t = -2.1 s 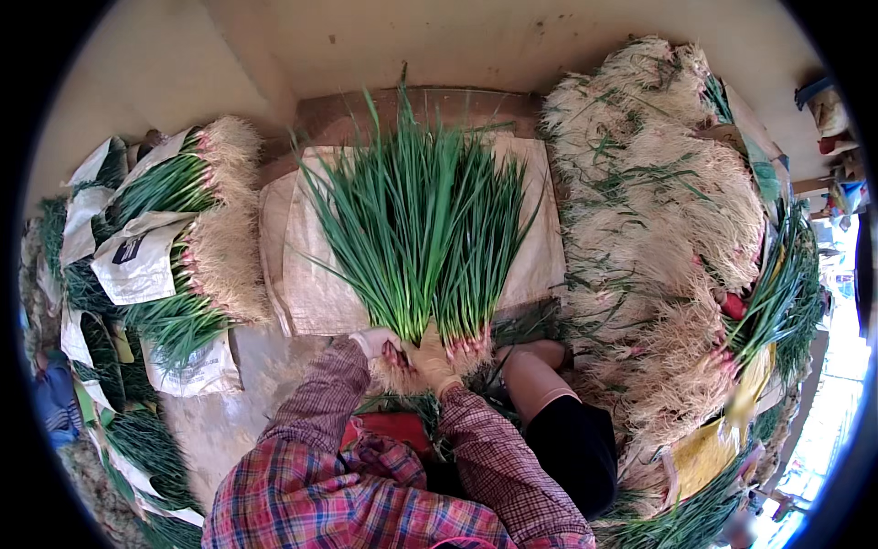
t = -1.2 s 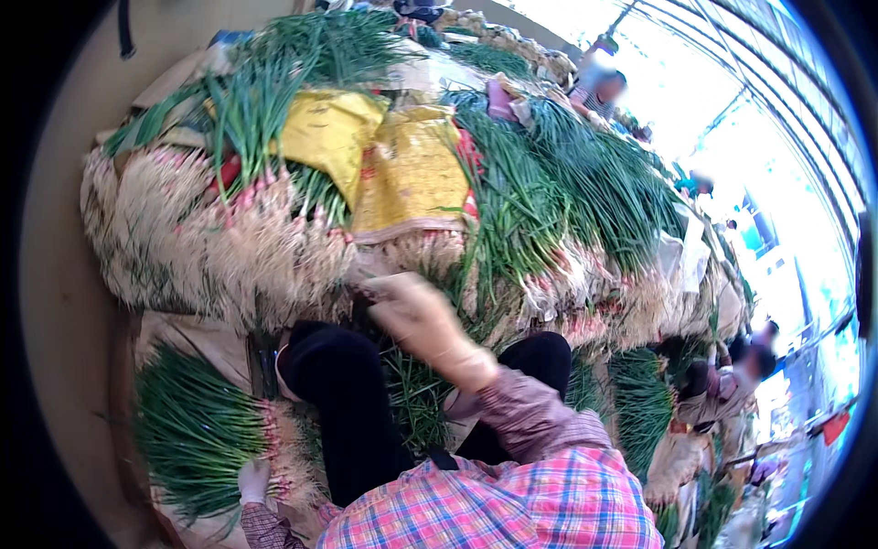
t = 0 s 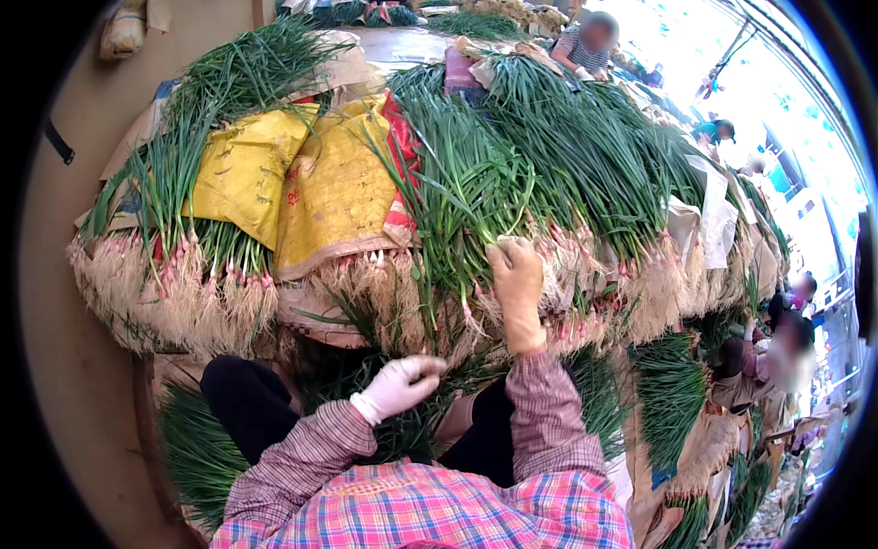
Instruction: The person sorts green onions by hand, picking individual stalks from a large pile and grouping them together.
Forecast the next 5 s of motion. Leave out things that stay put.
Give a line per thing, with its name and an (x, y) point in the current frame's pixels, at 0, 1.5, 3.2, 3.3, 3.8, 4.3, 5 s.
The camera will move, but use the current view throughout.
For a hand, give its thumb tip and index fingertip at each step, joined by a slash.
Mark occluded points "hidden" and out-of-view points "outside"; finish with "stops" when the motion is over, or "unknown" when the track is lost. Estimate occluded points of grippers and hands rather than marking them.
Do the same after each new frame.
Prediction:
small bunch of green onions: hidden (404, 275) (338, 255) (331, 258) (358, 270) (368, 267) (372, 281)
loose green onion leaves: hidden hidden (393, 367) (378, 401) hidden hidden hidden
thin green onion stalk: hidden hidden hidden hidden (429, 263) (580, 399) hidden
left hand: (438, 381)/(445, 362) (404, 343)/(406, 321) (350, 317)/(359, 305) (348, 319)/(357, 307) (375, 329)/(386, 327) (385, 331)/(395, 328) (392, 335)/(405, 341)
right hand: (491, 248)/(499, 250) (432, 296)/(418, 295) (387, 435)/(390, 429) (385, 434)/(386, 427) (437, 311)/(425, 310) (573, 426)/(578, 420) (402, 348)/(401, 350)

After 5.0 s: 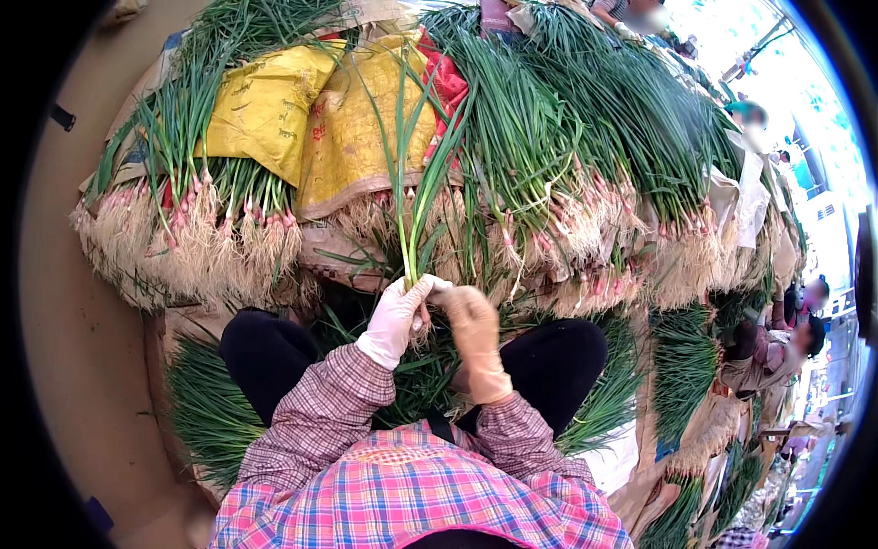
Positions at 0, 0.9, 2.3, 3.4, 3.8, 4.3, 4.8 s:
small bunch of green onions: (409, 220) (364, 207) (371, 206) (374, 217) (400, 229) (416, 236) (373, 217)
green onion stalk: hidden hidden hidden (469, 206) (485, 220) (460, 225) hidden
left hand: (428, 279)/(441, 286) (401, 265)/(424, 261) (388, 261)/(404, 247) (396, 267)/(411, 259) (425, 289)/(427, 283) (442, 308)/(433, 302) (383, 291)/(408, 261)
right hand: (438, 293)/(435, 295) (455, 283)/(463, 273) (480, 255)/(486, 248) (463, 265)/(465, 264) (470, 284)/(460, 278) (446, 265)/(446, 258) (441, 266)/(459, 252)

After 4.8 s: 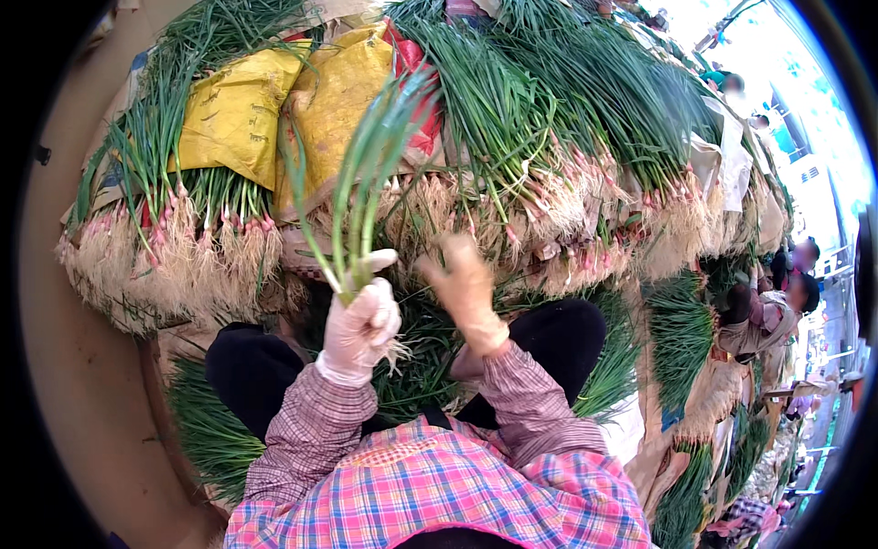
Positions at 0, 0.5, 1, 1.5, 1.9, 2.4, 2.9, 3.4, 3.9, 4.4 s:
small bunch of green onions: (350, 213) (340, 204) (351, 207) (344, 210) (328, 212) (349, 222) (352, 219) (356, 216) (358, 230) (358, 218)
thin green onion stalk: hidden hidden (523, 165) (584, 154) hidden hidden hidden hidden hidden hidden
green onion stalk: hidden hidden hidden (462, 180) (462, 180) (424, 196) (415, 183) (424, 180) (411, 189) hidden
left hand: (367, 287)/(389, 253) (388, 264)/(403, 255) (408, 266)/(421, 261) (405, 267)/(418, 262) (382, 266)/(398, 255) (415, 274)/(422, 265) (411, 269)/(425, 265) (399, 278)/(424, 284) (387, 300)/(425, 291) (425, 285)/(425, 278)
right hand: (425, 256)/(441, 240) (623, 301)/(621, 294) (531, 209)/(538, 207) (625, 228)/(617, 220) (610, 304)/(612, 296) (421, 293)/(430, 287) (430, 212)/(431, 213) (427, 219)/(406, 218) (399, 250)/(396, 263) (466, 271)/(457, 273)

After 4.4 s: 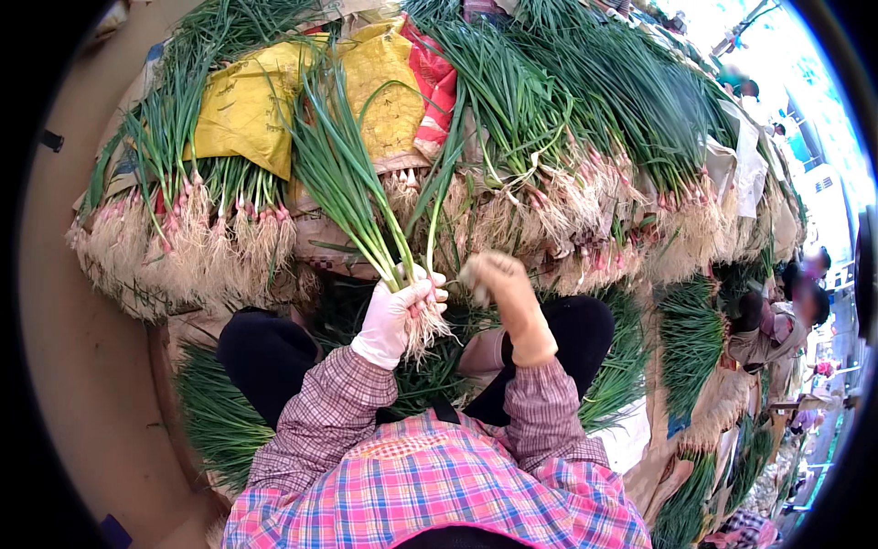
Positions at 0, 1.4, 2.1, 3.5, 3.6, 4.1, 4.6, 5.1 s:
few green onion stalks: hidden (463, 171) (455, 192) (456, 172) (446, 178) (479, 176) (607, 343) hidden
left hand: (430, 280)/(430, 272) (408, 276)/(424, 253) (430, 275)/(427, 265) (415, 275)/(420, 270) (397, 271)/(410, 270) (404, 279)/(409, 271) (418, 289)/(419, 276) (432, 299)/(429, 288)
right hand: (471, 266)/(462, 268) (494, 196)/(499, 198) (464, 250)/(455, 250) (454, 226)/(437, 219) (419, 248)/(396, 241) (500, 228)/(481, 234) (595, 378)/(608, 368) (443, 226)/(442, 227)

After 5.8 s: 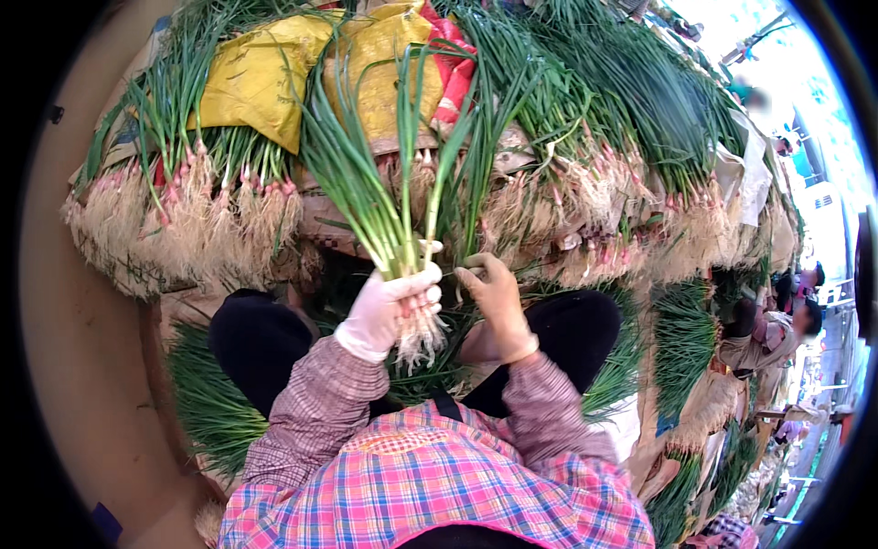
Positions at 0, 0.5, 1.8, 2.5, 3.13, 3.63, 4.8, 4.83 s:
small bunch of green onions: (377, 206) (356, 188) (367, 200) (372, 191) (339, 180) (359, 186) (381, 205) (383, 203)
handful of green onions: hidden hidden (542, 106) (542, 106) (530, 84) (518, 117) stops
left hand: (431, 275)/(436, 246) (415, 263)/(418, 231) (411, 265)/(420, 235) (436, 271)/(432, 261) (417, 246)/(414, 232) (436, 268)/(436, 248) (453, 277)/(456, 266) (452, 277)/(456, 266)
right hand: (462, 269)/(472, 260) (480, 240)/(490, 236) (432, 251)/(443, 244) (448, 212)/(438, 210) (575, 154)/(575, 143) (568, 201)/(575, 187) (655, 197)/(655, 183) (653, 196)/(647, 186)

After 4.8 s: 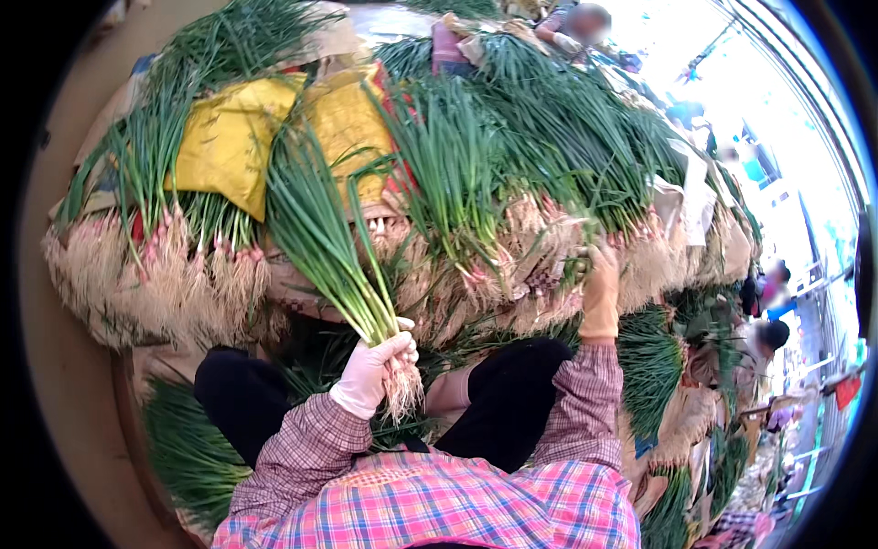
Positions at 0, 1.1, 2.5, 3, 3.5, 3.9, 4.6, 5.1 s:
small bunch of green onions: (340, 270) (320, 261) (315, 259) (324, 251) (331, 261) (331, 260) (326, 267) (322, 269)
green onion stalk: hidden hidden (455, 165) (435, 176) (424, 223) (415, 225) (389, 229) (376, 235)
left hand: (407, 336)/(409, 325) (387, 332)/(390, 316) (383, 337)/(384, 322) (384, 331)/(385, 318) (395, 342)/(398, 331) (395, 339)/(398, 329) (385, 336)/(387, 324) (385, 328)/(390, 306)
right hand: (592, 239)/(587, 230) (477, 243)/(479, 246) (486, 217)/(491, 228) (454, 254)/(427, 248) (414, 273)/(406, 264) (419, 280)/(409, 282) (498, 234)/(501, 229) (434, 269)/(434, 265)

